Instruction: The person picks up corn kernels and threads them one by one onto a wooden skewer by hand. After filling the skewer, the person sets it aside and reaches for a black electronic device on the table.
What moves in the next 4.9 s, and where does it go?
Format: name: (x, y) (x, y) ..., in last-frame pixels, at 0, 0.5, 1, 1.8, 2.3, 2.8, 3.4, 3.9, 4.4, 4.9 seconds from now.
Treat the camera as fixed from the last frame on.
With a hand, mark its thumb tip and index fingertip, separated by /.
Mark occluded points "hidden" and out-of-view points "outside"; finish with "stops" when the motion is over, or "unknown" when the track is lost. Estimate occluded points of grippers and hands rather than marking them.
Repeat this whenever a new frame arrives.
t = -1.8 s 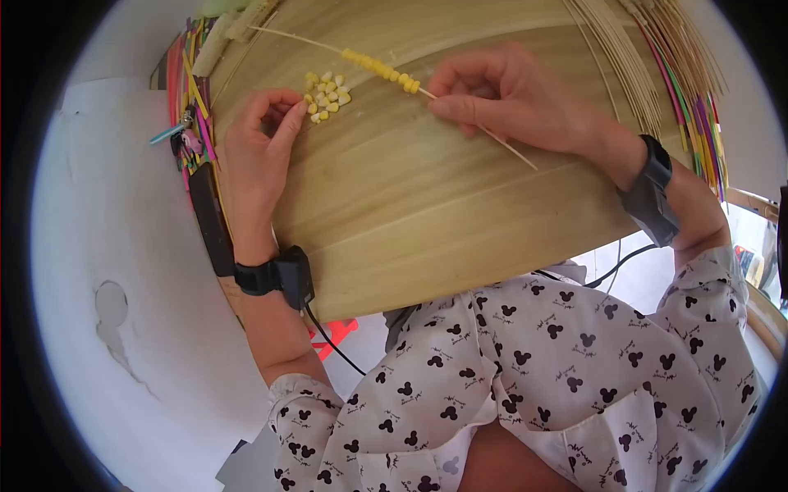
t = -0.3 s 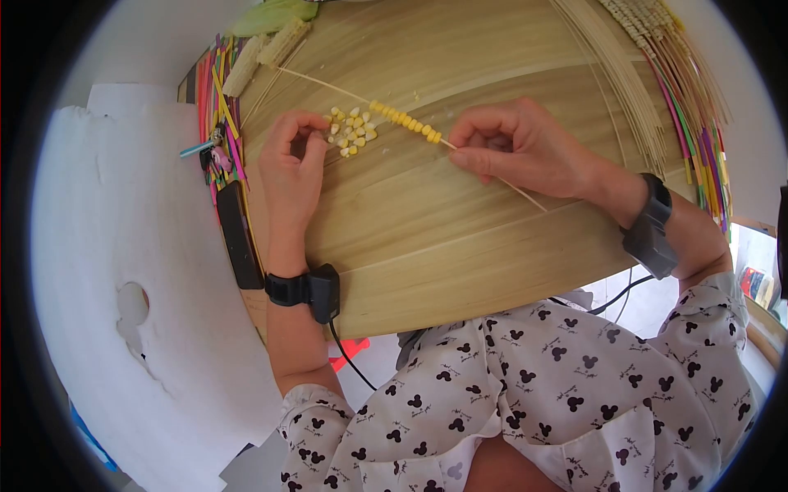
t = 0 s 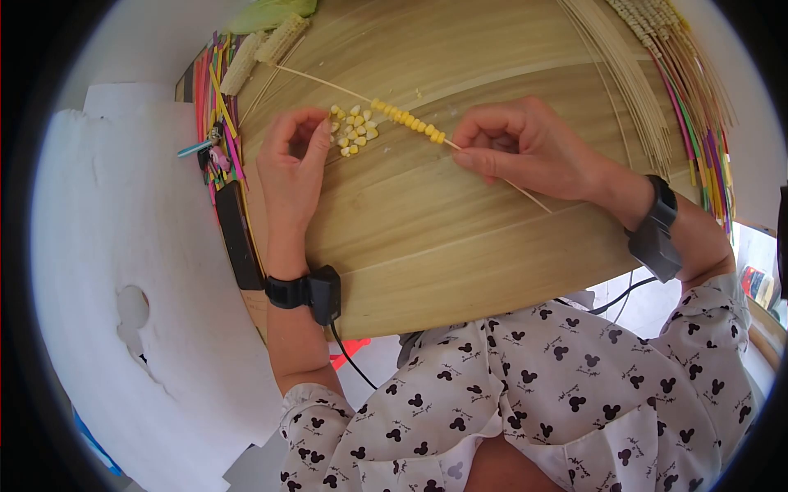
wooden skewer with corn kernels: (415, 123) (405, 129) (405, 126) (401, 131) (405, 126) (404, 134) (399, 144) (408, 149) (410, 152) (412, 154)
yellow corn kernel: (330, 117) (324, 124) (317, 129) (308, 135) (308, 140) (254, 65) (282, 89) stops
left hand: (325, 123)/(323, 115) (324, 136)/(316, 132) (308, 142)/(307, 130) (311, 157)/(305, 149) (318, 149)/(312, 135) (260, 77)/(258, 64) (279, 99)/(276, 85) (279, 102)/(275, 88) (281, 99)/(275, 88) (286, 101)/(278, 91)
right hand: (464, 159)/(471, 164) (459, 165)/(465, 169) (456, 171)/(462, 170) (453, 172)/(457, 173) (453, 161)/(456, 163) (458, 174)/(457, 180) (451, 180)/(455, 191) (460, 182)/(468, 188) (462, 185)/(471, 188) (465, 186)/(474, 189)

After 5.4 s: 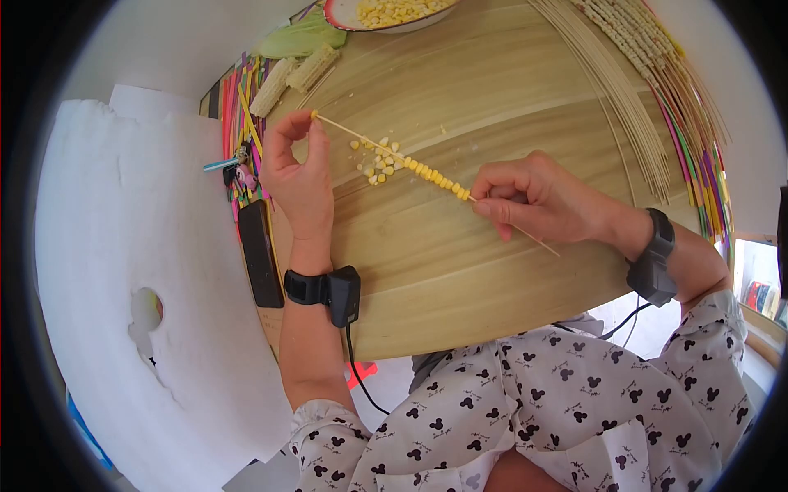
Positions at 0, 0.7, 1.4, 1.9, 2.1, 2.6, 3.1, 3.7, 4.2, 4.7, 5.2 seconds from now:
wooden skewer with corn kernels: (440, 180) (445, 179) (451, 162) (451, 157) (450, 155) (449, 151) (446, 156) (437, 166) stops
yellow corn kernel: (314, 114) (321, 114) (385, 125) (410, 130) (413, 129) (411, 121) (407, 130) (400, 145) (400, 154) stops
yellow corn kernel: (355, 144) (355, 144) (355, 144) (355, 144) (355, 144) (355, 144) (363, 139) (315, 116) stops
left hand: (318, 122)/(310, 115) (324, 125)/(315, 114) (380, 139)/(375, 122) (398, 147)/(399, 130) (398, 146)/(401, 127) (322, 130)/(319, 121) (356, 148)/(357, 137) (315, 125)/(309, 114) stops
right hand: (481, 210)/(487, 214) (487, 206)/(496, 211) (484, 187)/(483, 198) (488, 184)/(490, 196) (484, 188)/(488, 197) (481, 177)/(482, 188) (479, 185)/(479, 193) (478, 193)/(487, 201) (475, 200)/(485, 207) stops

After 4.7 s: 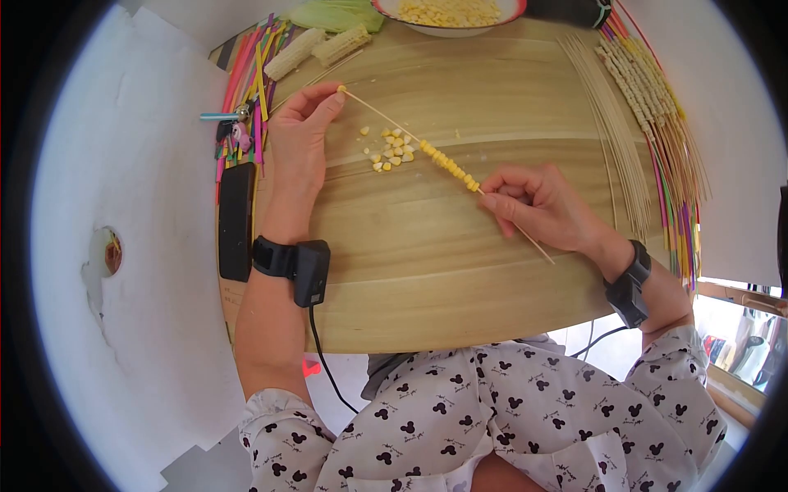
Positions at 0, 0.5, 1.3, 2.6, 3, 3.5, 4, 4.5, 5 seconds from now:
wooden skewer with corn kernels: (452, 167) (453, 170) (454, 171) (459, 171) (463, 168) (467, 164) (468, 164) (470, 159) (467, 158)
yellow corn kernel: (424, 144) (423, 147) (424, 147) (427, 142) (433, 136) (436, 130) hidden hidden hidden
yellow corn kernel: (342, 89) (340, 88) (343, 88) (370, 96) (399, 108) (422, 118) (434, 126) (437, 118) (434, 119)
left hand: (339, 97)/(336, 85) (339, 96)/(335, 85) (339, 97)/(337, 86) (366, 106)/(365, 92) (388, 122)/(391, 105) (411, 131)/(415, 117) (420, 137)/(427, 122) (401, 122)/(400, 97) (377, 113)/(377, 103)
right hand: (488, 201)/(491, 209) (486, 203)/(490, 211) (487, 205)/(492, 212) (492, 203)/(495, 211) (494, 199)/(497, 208) (492, 194)/(494, 206) stops

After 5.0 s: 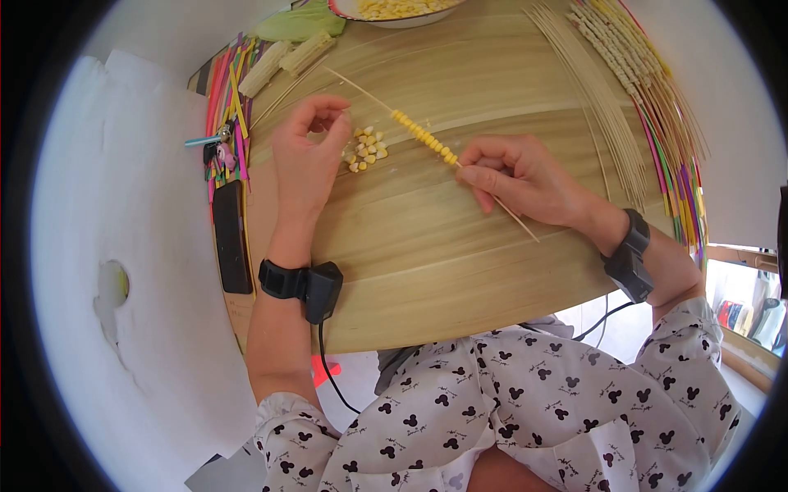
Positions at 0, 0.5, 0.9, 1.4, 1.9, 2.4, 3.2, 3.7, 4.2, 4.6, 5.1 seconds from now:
wooden skewer with corn kernels: (436, 146) (433, 151) (423, 142) (419, 142) (426, 144) (426, 147) (412, 158) (417, 161) (422, 163) stops
yellow corn kernel: (395, 113) (393, 122) (392, 119) (389, 120) (391, 119) (393, 121) (388, 143) stops
yellow corn kernel: hidden hidden hidden (351, 119) (343, 110) (324, 105) (295, 99) (302, 97) stops
left hand: (344, 116)/(344, 106) (366, 141)/(359, 131) (365, 138)/(359, 132) (344, 118)/(353, 116) (337, 113)/(349, 106) (326, 109)/(327, 103) (294, 105)/(292, 99) (301, 104)/(298, 96) stops
right hand: (466, 175)/(475, 187) (465, 182)/(473, 192) (458, 177)/(464, 188) (458, 173)/(460, 184) (458, 173)/(461, 184) (460, 180)/(466, 191) (454, 193)/(459, 202) (462, 195)/(466, 202) stops

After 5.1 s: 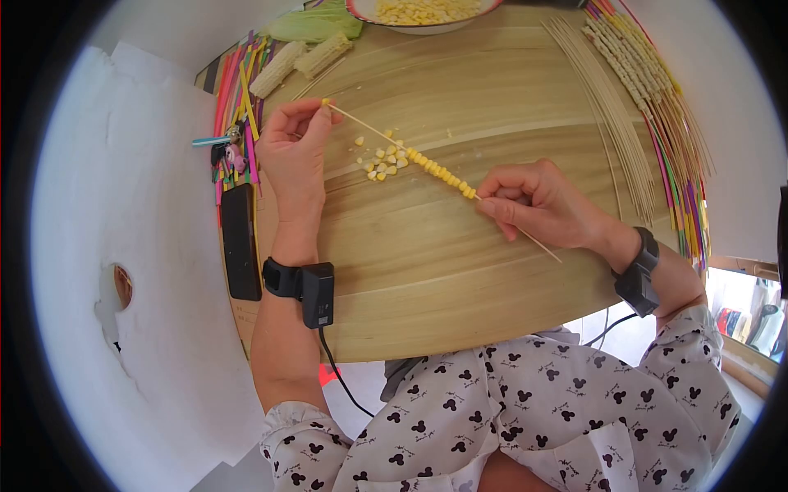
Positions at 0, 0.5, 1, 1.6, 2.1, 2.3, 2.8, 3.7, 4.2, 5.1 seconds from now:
wooden skewer with corn kernels: (446, 176) (447, 178) (445, 172) (453, 168) (454, 162) (455, 162) (448, 151) (344, 240) (353, 246) (444, 144)
yellow corn kernel: (326, 102) (329, 103) (341, 104) (384, 115) (413, 126) (412, 125) (406, 107) (284, 219) (295, 228) (391, 102)
left hand: (327, 108)/(320, 102) (330, 109)/(324, 102) (339, 112)/(333, 104) (382, 127)/(379, 116) (405, 139)/(406, 124) (404, 140)/(407, 125) (380, 114)/(375, 88) (516, 296)/(566, 271) (529, 306)/(582, 289) (353, 130)/(352, 118)
right hand: (485, 208)/(487, 214) (486, 207)/(488, 213) (482, 204)/(488, 213) (483, 198)/(483, 206) (484, 192)/(480, 203) (483, 190)/(481, 200) (455, 163)/(453, 170) (353, 248)/(360, 249) (339, 233)/(345, 231) (463, 166)/(464, 172)

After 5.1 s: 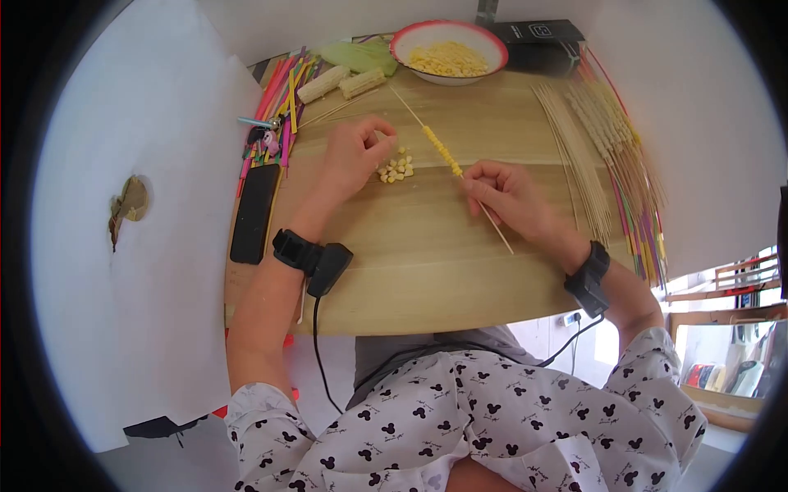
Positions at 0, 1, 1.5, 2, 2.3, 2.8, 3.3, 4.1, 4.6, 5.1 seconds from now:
wooden skewer with corn kernels: (454, 166) (458, 182) (464, 182) (458, 182) (453, 176) (456, 175) (462, 180) (457, 182) (456, 182) (463, 180)
yellow corn kernel: (425, 128) (429, 146) (436, 146) (430, 149) (427, 146) (430, 143) (435, 149) (432, 153) (431, 154) (433, 147)
yellow corn kernel: hidden (374, 142) (359, 109) hidden hidden hidden hidden hidden hidden hidden
left hand: (389, 147)/(390, 139) (373, 146)/(370, 142) (364, 126)/(367, 114) (326, 118)/(326, 107) (357, 144)/(355, 134) (348, 154)/(358, 139) (368, 159)/(369, 145) (370, 185)/(369, 181) (369, 185)/(370, 181) (380, 187)/(382, 175)
right hand: (465, 184)/(464, 192) (473, 203)/(471, 211) (478, 201)/(477, 210) (469, 203)/(468, 210) (471, 198)/(471, 203) (475, 194)/(472, 206) (479, 201)/(477, 207) (474, 200)/(473, 210) (470, 201)/(471, 209) (482, 199)/(481, 208)

